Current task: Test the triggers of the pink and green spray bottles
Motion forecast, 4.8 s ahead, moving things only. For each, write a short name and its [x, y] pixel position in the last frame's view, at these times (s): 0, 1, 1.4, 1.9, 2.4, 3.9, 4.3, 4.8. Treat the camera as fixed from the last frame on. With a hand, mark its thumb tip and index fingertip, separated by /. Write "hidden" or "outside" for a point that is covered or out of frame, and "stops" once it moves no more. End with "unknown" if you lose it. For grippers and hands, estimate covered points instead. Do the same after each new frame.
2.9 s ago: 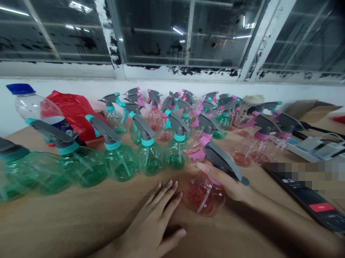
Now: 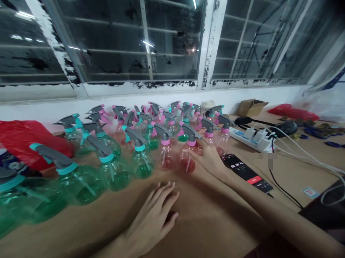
pink spray bottle: [189, 153] [186, 146] stops
pink spray bottle: [207, 138] [206, 142] [213, 153] [192, 200] [168, 213] [156, 188] [157, 187] [159, 189]
left hand: [173, 212]/[179, 195] [184, 206]/[193, 190] [197, 191]/[196, 173] [194, 224]/[185, 182] [171, 244]/[168, 192] [154, 233]/[154, 200] stops
right hand: [186, 149]/[189, 141] [207, 140]/[214, 133] [212, 152]/[219, 148] [186, 209]/[198, 187] [152, 194]/[153, 184] [148, 172]/[152, 173] [147, 173]/[147, 168] [149, 173]/[146, 164]

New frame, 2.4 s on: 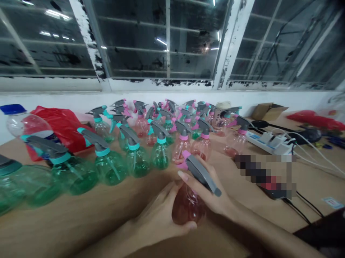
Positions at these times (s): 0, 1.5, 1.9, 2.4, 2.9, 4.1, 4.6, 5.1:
pink spray bottle: [191, 197] [180, 175] [181, 175] [183, 176] [183, 176] [183, 177] [183, 177] hidden
left hand: [191, 225]/[188, 181] [172, 216]/[171, 188] stops
right hand: [181, 177]/[181, 169] [173, 160]/[176, 161] [172, 160]/[171, 156] [173, 161]/[169, 153] [174, 160]/[172, 156] [175, 162]/[169, 160] [175, 162]/[168, 162] unknown

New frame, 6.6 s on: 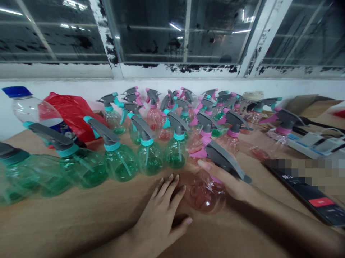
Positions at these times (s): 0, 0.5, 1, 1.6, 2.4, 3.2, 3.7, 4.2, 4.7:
pink spray bottle: [208, 185] [209, 184] [210, 183] [209, 183] [209, 183] [209, 184] [210, 185] [231, 197] [253, 208]

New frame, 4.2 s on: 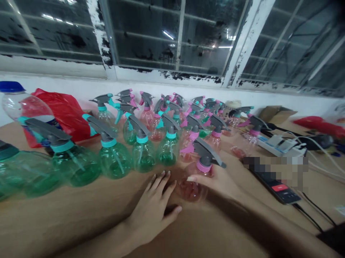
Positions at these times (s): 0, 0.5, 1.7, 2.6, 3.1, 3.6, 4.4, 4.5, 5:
pink spray bottle: [209, 180] [221, 185] [232, 139] stops
pink spray bottle: [250, 140] [250, 140] [250, 140] [249, 135] [256, 134] [272, 139] [264, 171] [259, 174] [222, 187]
left hand: [180, 207]/[177, 183] [181, 204]/[180, 184] [224, 190]/[226, 174] unknown

